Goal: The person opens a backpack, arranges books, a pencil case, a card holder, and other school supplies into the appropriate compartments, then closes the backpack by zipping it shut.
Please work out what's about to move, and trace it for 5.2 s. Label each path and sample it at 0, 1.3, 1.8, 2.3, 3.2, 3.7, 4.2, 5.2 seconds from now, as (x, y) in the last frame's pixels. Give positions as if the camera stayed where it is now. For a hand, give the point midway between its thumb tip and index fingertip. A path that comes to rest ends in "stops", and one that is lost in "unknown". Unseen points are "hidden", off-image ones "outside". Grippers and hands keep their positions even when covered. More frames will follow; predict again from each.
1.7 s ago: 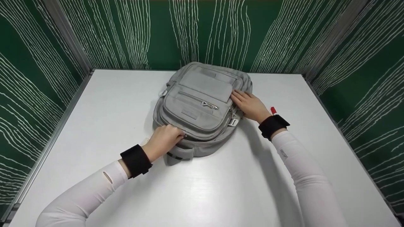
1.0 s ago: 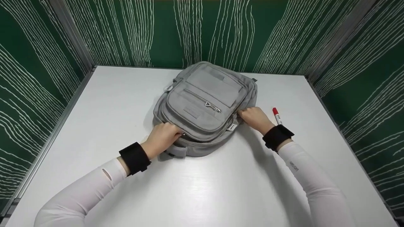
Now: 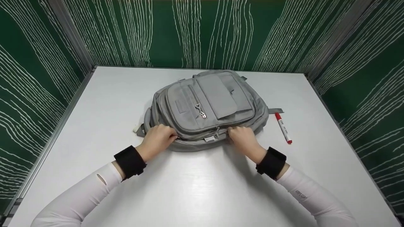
gray backpack: (207, 108) (205, 105) (203, 105) (199, 105) (192, 105) (192, 105) (192, 105) (196, 105)
left hand: (184, 137) (187, 130) (187, 130) (184, 129) (200, 127) (206, 126) (193, 120) (183, 120)
right hand: (240, 133) (209, 121) (253, 113) (251, 116) (241, 121) (241, 121) (232, 124) (233, 119)

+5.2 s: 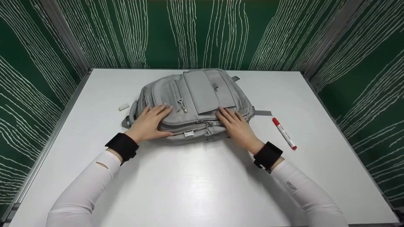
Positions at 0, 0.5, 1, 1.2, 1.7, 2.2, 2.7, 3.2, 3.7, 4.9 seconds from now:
gray backpack: (193, 105) (197, 106) (197, 106) (197, 107) (198, 106) (203, 109) (208, 110) stops
left hand: (181, 120) (194, 128) (176, 116) (172, 112) (176, 116) (190, 126) (201, 133) (201, 122) (205, 109) unknown
right hand: (230, 118) (243, 110) (219, 120) (197, 132) (197, 136) (219, 136) (237, 129) (248, 112) (249, 95) (254, 107)

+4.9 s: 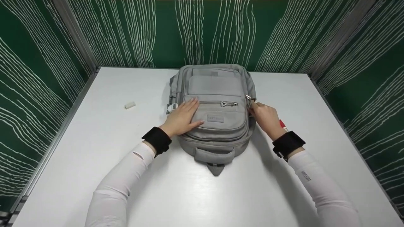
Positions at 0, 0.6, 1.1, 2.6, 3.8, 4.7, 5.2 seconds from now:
right hand: (260, 109) (263, 122) (257, 134) (247, 138) (245, 138) (251, 136) (250, 137)

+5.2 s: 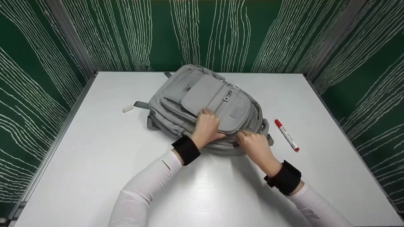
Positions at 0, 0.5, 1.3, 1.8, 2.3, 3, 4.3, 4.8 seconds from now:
gray backpack: (208, 108) (207, 108) (210, 109) (212, 110) (212, 111) (212, 115) (210, 111) (209, 110)
left hand: (226, 125) (203, 108) (210, 116) (209, 118) (181, 120) (187, 130) (192, 127) (183, 116)
right hand: (248, 136) (247, 138) (250, 137) (248, 138) (246, 138) (231, 140) (234, 125) (227, 133)

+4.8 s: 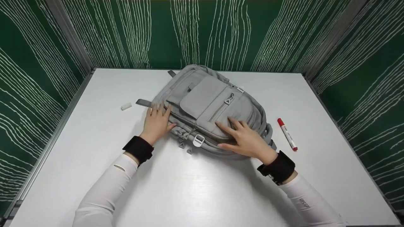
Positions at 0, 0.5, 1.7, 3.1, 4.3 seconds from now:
left hand: (182, 115) (210, 131) (196, 113) (203, 120) (137, 107)
right hand: (227, 132) (247, 111) (240, 118) (231, 123) (234, 98)

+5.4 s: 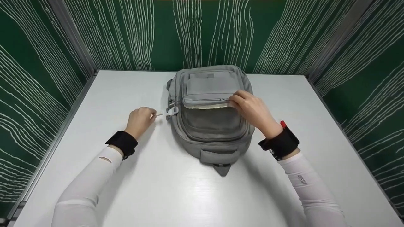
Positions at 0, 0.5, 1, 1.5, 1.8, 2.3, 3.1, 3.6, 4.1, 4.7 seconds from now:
small white eraser: (158, 115) (195, 112) hidden hidden hidden hidden hidden hidden hidden hidden
red-capped white marker: (283, 124) (283, 124) (283, 124) (283, 124) (283, 124) (283, 124) (290, 134) (292, 137) (274, 130) (237, 118)
left hand: (163, 114) (197, 114) (200, 111) (193, 111) (195, 107) (212, 117) (211, 113) (211, 112) (211, 108) (210, 105)
right hand: (237, 102) (238, 100) (238, 101) (237, 107) (237, 113) (236, 119) (284, 128) (302, 146) (287, 137) (247, 121)

